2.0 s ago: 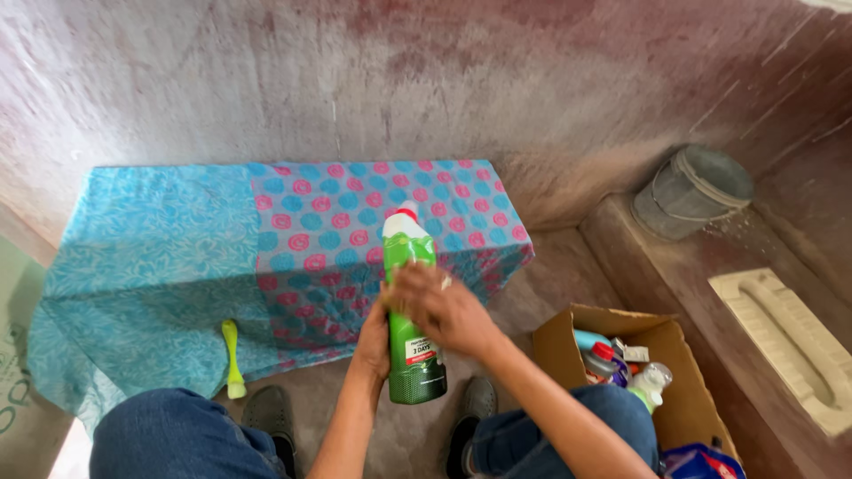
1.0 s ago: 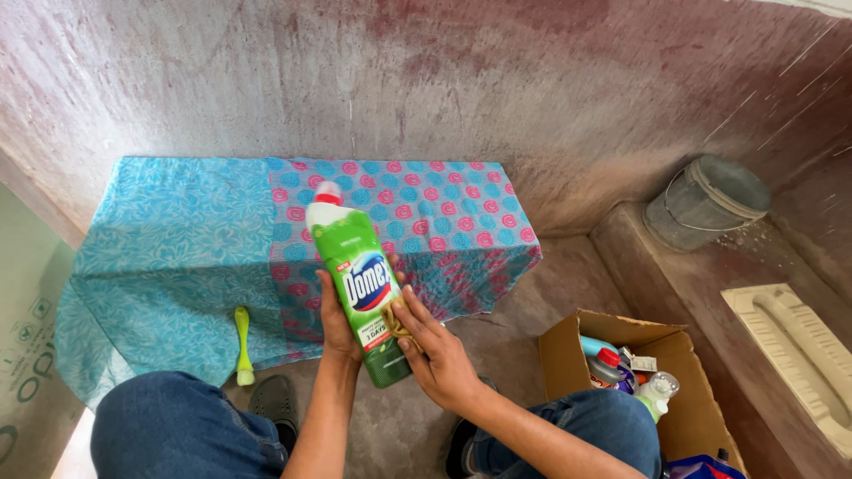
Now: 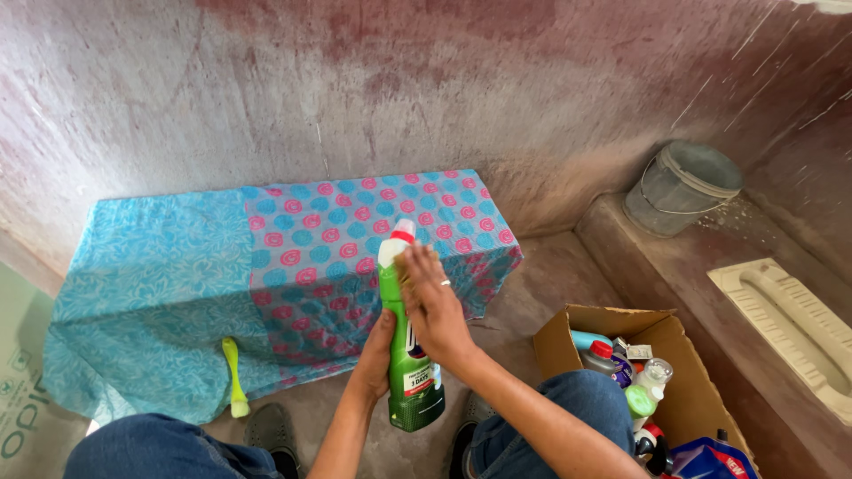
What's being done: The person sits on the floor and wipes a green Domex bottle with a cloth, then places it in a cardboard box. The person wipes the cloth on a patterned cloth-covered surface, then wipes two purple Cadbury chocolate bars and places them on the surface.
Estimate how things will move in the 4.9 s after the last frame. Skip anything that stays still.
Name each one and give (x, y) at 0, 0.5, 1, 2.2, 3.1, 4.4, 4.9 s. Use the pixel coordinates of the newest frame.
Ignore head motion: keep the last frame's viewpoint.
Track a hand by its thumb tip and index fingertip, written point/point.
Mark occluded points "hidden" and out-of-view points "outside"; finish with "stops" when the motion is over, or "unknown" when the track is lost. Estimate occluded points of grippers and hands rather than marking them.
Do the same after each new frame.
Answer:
green Domex bottle: (410, 330) (416, 340) (419, 337) (398, 354) (394, 357) (398, 346) (404, 354)
yellow-brown wiping cloth: (413, 285) (427, 261) hidden (429, 269) (451, 267) (416, 291) (389, 294)
left hand: (386, 310)/(415, 297) (418, 323)/(416, 298) (432, 329)/(417, 292) (373, 326)/(425, 313) (366, 323)/(425, 318) (375, 306)/(416, 314) (381, 305)/(419, 314)
right hand: (410, 293)/(408, 253) (409, 301)/(400, 286) (420, 284)/(413, 269) (422, 271)/(412, 266) (452, 266)/(455, 252) (423, 309)/(415, 272) (402, 316)/(382, 296)

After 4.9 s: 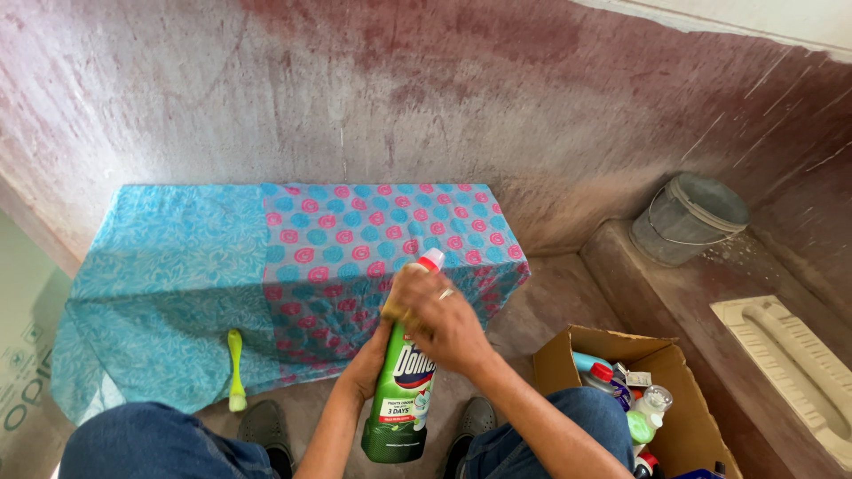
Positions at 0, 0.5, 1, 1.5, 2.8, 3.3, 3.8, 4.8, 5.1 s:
green Domex bottle: (407, 362) (387, 341) (379, 335) (395, 329) (332, 292) (328, 283) (328, 289) (374, 289) (426, 310)
yellow-brown wiping cloth: (397, 301) (386, 311) (416, 292) (416, 286) (388, 322) (391, 322) (399, 320) (393, 325) (416, 278)
left hand: (387, 311)/(424, 322) (336, 306)/(396, 295) (340, 292)/(391, 295) (366, 285)/(402, 292) (295, 263)/(316, 253) (292, 266)/(291, 253) (285, 277)/(289, 267) (345, 289)/(388, 276) (404, 300)/(415, 273)
right hand: (409, 323)/(390, 302) (397, 329)/(374, 319) (413, 305)/(411, 306) (425, 303)/(413, 266) (394, 348)/(378, 318) (388, 365)/(377, 331) (407, 323)/(403, 301) (390, 341)/(389, 293) (411, 278)/(411, 241)

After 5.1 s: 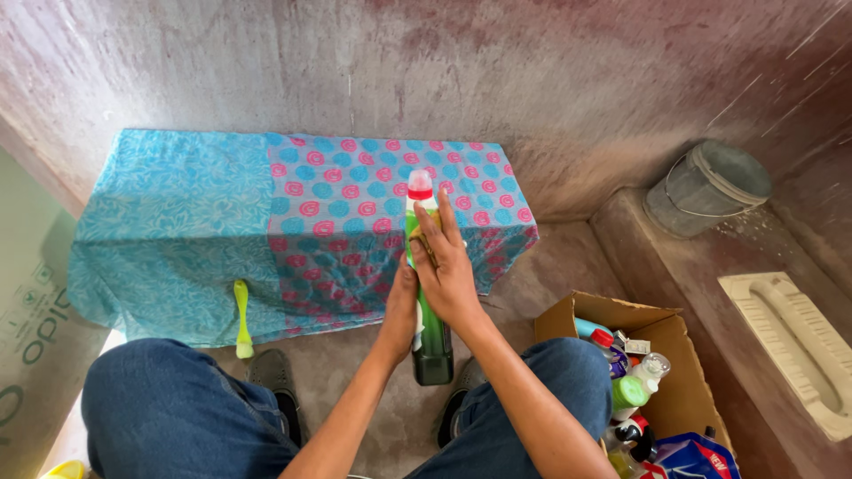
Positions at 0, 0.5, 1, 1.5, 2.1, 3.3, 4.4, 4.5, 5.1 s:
green Domex bottle: (427, 279) (381, 258) (419, 292) (417, 295) (358, 256) (383, 270) (384, 268) (382, 265) (361, 263)
yellow-brown wiping cloth: (419, 245) (399, 303) (436, 227) (418, 246) (389, 339) (405, 279) (450, 268) (433, 274) (383, 339)
left hand: (406, 268)/(418, 239) (350, 253)/(391, 243) (413, 286)/(434, 273) (407, 278)/(435, 281) (319, 245)/(374, 230) (344, 251)/(408, 250) (348, 246)/(404, 235) (345, 247)/(401, 238) (327, 246)/(364, 230)
right hand: (414, 245)/(416, 205) (400, 323)/(396, 282) (435, 233)/(445, 198) (428, 258)/(430, 223) (387, 364)/(376, 315) (388, 325)/(374, 286) (446, 267)/(454, 251) (432, 285)/(425, 267) (386, 351)/(369, 326)

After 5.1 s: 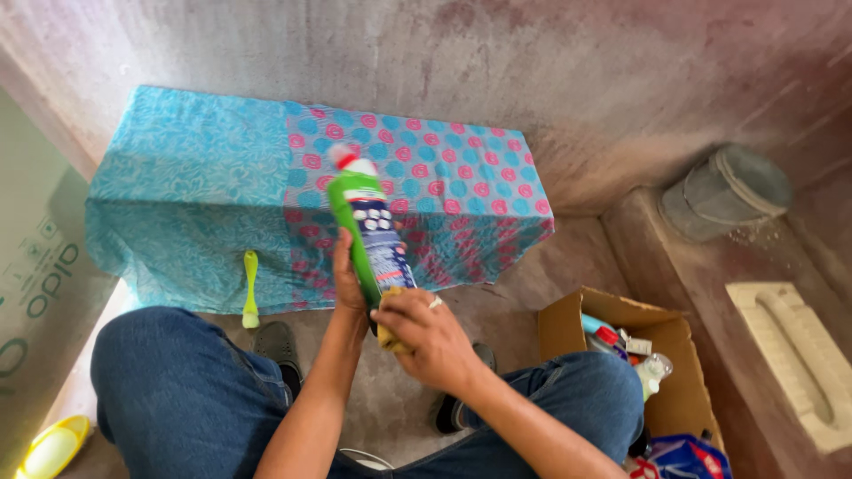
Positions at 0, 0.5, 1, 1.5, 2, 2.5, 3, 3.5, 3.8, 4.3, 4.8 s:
green Domex bottle: (373, 247) (338, 229) (344, 226) (346, 227) (352, 219) (447, 275) (442, 272) (445, 276) (444, 278) (351, 224) (330, 229)
yellow-brown wiping cloth: (393, 326) (403, 289) (426, 290) (427, 281) (400, 286) (486, 192) (478, 215) (497, 209) (468, 242) (418, 297) (424, 288)
left hand: (339, 229)/(377, 214) (308, 228)/(342, 213) (319, 229)/(344, 193) (361, 222)/(343, 218) (329, 220)/(354, 210) (442, 272)/(441, 256) (454, 281)/(434, 258) (459, 284)/(437, 260) (439, 270)/(447, 259) (329, 222)/(344, 213) (361, 227)/(322, 222)
right hand: (395, 339)/(379, 312) (396, 321)/(377, 297) (387, 320)/(413, 261) (391, 322)/(424, 247) (397, 302)/(409, 253) (489, 196)/(493, 173) (470, 224)/(483, 186) (496, 210)/(506, 184) (507, 202)/(477, 196) (396, 306)/(413, 261) (396, 298)/(423, 250)

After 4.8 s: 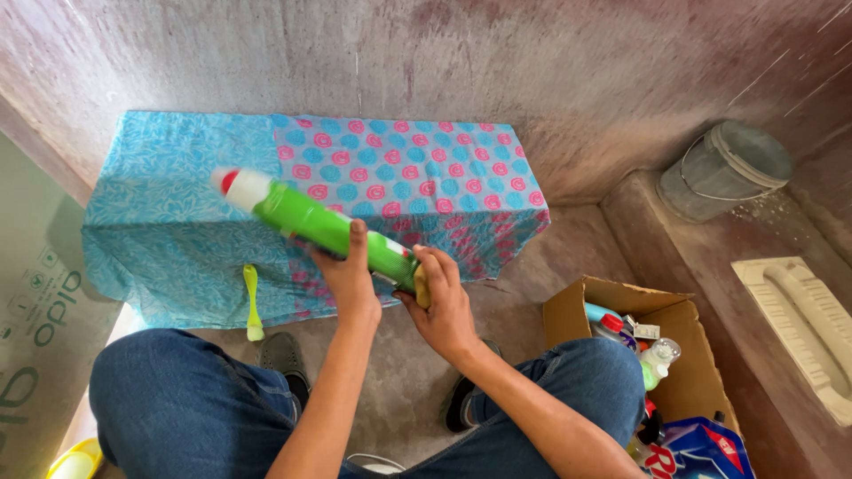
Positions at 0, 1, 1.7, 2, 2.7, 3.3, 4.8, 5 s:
green Domex bottle: (326, 232) (340, 232) (333, 232) (333, 230) (324, 234) (382, 242) (448, 297) (455, 302)
yellow-brown wiping cloth: (422, 285) (418, 289) (436, 268) (426, 295) (452, 256) (416, 290) (463, 254) (483, 241)
left hand: (357, 228)/(318, 225) (361, 225)/(334, 215) (350, 237)/(325, 217) (354, 240)/(331, 218) (298, 226)/(323, 213) (355, 228)/(381, 221) (473, 304)/(446, 267) (470, 322)/(455, 282)
right hand: (395, 296)/(419, 247) (385, 322)/(418, 245) (408, 286)/(412, 256) (425, 267)/(404, 272) (450, 256)/(447, 238) (409, 288)/(412, 246) (460, 247)/(451, 221) (471, 241)/(469, 229)

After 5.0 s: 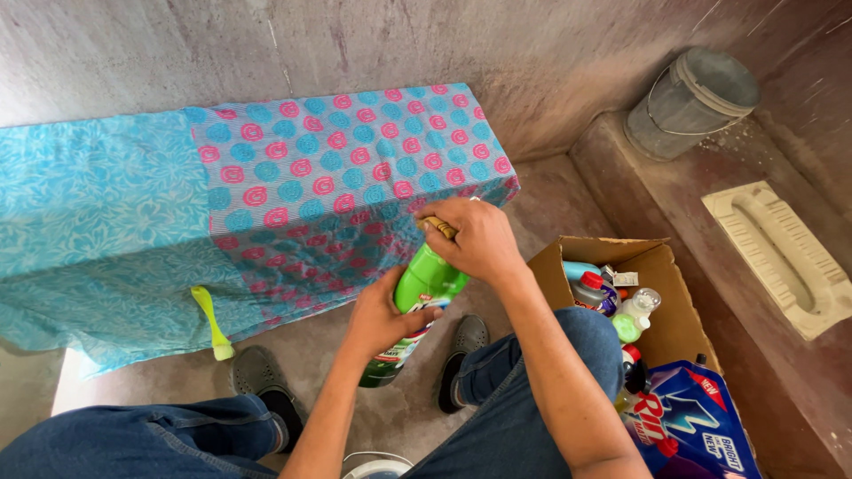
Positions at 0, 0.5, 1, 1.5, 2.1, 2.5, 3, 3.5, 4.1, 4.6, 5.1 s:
green Domex bottle: (419, 295) (412, 307) (385, 311) (378, 295) (379, 289) (382, 294) (382, 298) (393, 310) (383, 317) (388, 287) (398, 297)
yellow-brown wiping cloth: (439, 228) (495, 206) (433, 249) (429, 259) (454, 233) (429, 239) (429, 253) (450, 224) (456, 239) (457, 219) (455, 235)
left hand: (439, 314)/(416, 272) (412, 318)/(420, 279) (366, 303)/(398, 282) (381, 292)/(384, 269) (374, 288)/(381, 265) (381, 289)/(389, 266) (385, 290)/(386, 266) (398, 305)/(397, 276) (392, 316)/(390, 279) (407, 301)/(378, 261) (410, 317)/(397, 279)
right hand: (426, 230)/(422, 216) (500, 182)/(483, 182) (412, 276)/(408, 222) (418, 259)/(415, 237) (456, 224)/(454, 209) (422, 245)/(421, 232) (408, 256)/(418, 229) (446, 225)/(449, 201) (429, 254)/(427, 230) (431, 231)/(438, 206) (427, 246)/(431, 225)

